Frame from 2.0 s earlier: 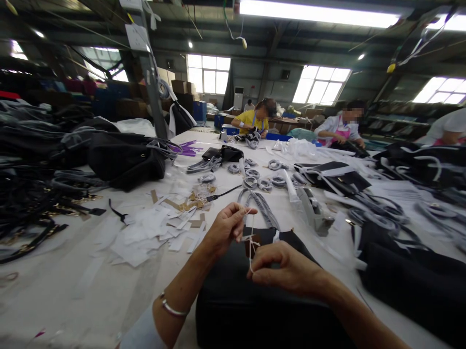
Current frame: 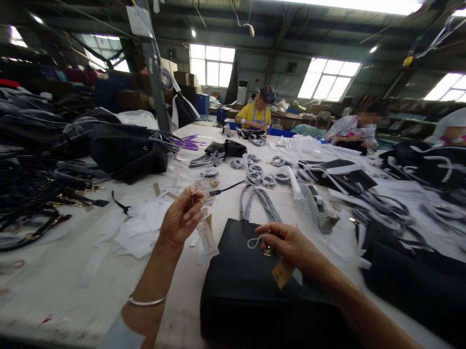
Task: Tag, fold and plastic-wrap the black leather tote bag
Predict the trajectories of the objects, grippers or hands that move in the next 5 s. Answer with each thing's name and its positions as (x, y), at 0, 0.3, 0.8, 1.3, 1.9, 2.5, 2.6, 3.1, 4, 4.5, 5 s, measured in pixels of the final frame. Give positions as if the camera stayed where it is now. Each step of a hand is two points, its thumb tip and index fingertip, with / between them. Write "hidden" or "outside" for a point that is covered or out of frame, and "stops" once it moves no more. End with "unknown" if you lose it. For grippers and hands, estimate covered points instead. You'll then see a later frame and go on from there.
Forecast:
black leather tote bag: (268, 286) (268, 286) (268, 286) (268, 286) (268, 286) (268, 286) (268, 286) (268, 286) (268, 286) (273, 284) (271, 270)
brown hang tag with string: (282, 272) (280, 266) (262, 253) (261, 247) (257, 245) (258, 261) (261, 266) (260, 254) (260, 248) hidden hidden
left hand: (192, 192)/(192, 193) (155, 180)/(152, 183) (175, 187)/(173, 177) (271, 245)/(272, 222) (254, 219)/(251, 226) (249, 218)/(249, 227) (246, 216)/(247, 225) (243, 216)/(243, 222) (267, 244)/(270, 254) (234, 218)/(238, 221) (241, 217)/(245, 215)
right hand: (259, 237)/(254, 233) (262, 228)/(257, 226) (258, 236)/(257, 237) (260, 222)/(257, 216) (262, 225)/(260, 223) (259, 237)/(256, 233) (258, 240)/(255, 231) (254, 232)/(255, 233) (283, 209)/(277, 214) (262, 222)/(262, 223) (248, 217)/(252, 219)

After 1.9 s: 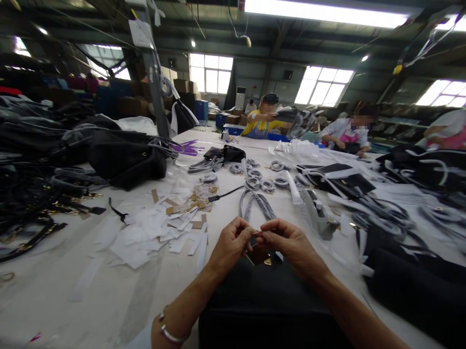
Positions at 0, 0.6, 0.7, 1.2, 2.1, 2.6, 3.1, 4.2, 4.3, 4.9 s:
black leather tote bag: (266, 296) (266, 296) (266, 296) (266, 296) (266, 296) (276, 295) (272, 279) stops
brown hang tag with string: (258, 254) (259, 271) (262, 276) (261, 263) (262, 257) hidden hidden (232, 217) (234, 218) (240, 220)
left hand: (255, 226)/(252, 233) (250, 225)/(250, 234) (247, 223)/(248, 232) (243, 223)/(244, 230) (269, 252)/(272, 263) (235, 225)/(238, 228) (242, 223)/(246, 222) (234, 212)/(232, 216) (234, 211)/(232, 216) (240, 216)/(244, 217)
right hand: (263, 233)/(261, 230) (261, 245)/(257, 241) (259, 248)/(256, 239) (255, 239)/(256, 241) (284, 216)/(278, 221) (263, 229)/(263, 230) (248, 223)/(252, 225) (243, 221)/(239, 215) (240, 221)/(240, 217) (241, 214)/(242, 217)

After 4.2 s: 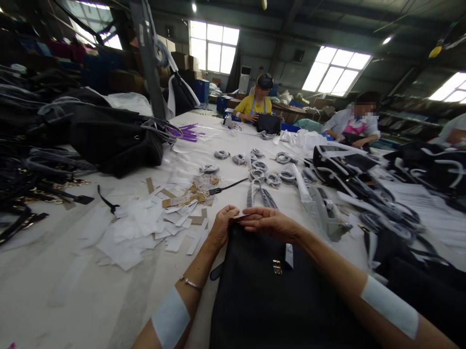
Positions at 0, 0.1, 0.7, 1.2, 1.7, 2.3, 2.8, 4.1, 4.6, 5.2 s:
black leather tote bag: (284, 291) (284, 291) (284, 291) (284, 291) (284, 291) (297, 315) (302, 329) (306, 324) (283, 309) (295, 322)
brown hang tag with string: (237, 218) (240, 218) (246, 220) (234, 212) (234, 232) (226, 229) (226, 232) hidden hidden hidden
left hand: (239, 210)/(236, 215) (239, 209)/(236, 213) (246, 215)/(250, 216) (231, 204)/(231, 209) (242, 219)/(236, 221) (228, 214)/(221, 209) (200, 337)/(204, 314) (250, 332)/(261, 315) (230, 315)/(226, 296) (226, 228)/(219, 235)
right hand: (251, 223)/(245, 215) (246, 222)/(246, 216) (246, 213)/(248, 216) (252, 206)/(249, 206) (273, 210)/(268, 207) (311, 248)/(300, 245) outside/(358, 297) (345, 323)/(335, 298) outside/(319, 317) (306, 315)/(297, 306)

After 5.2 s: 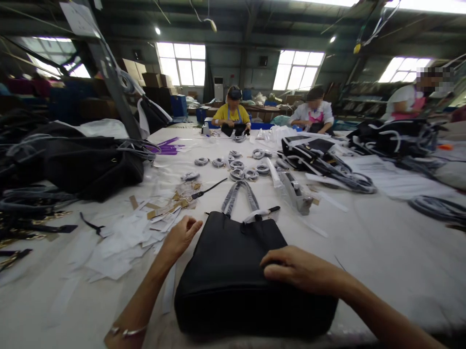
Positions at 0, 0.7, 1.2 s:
left hand: (203, 221)/(200, 230) (238, 231)/(235, 222) (224, 217)/(212, 219)
right hand: (264, 269)/(263, 267) (240, 219)/(243, 219) (238, 222)/(236, 219)

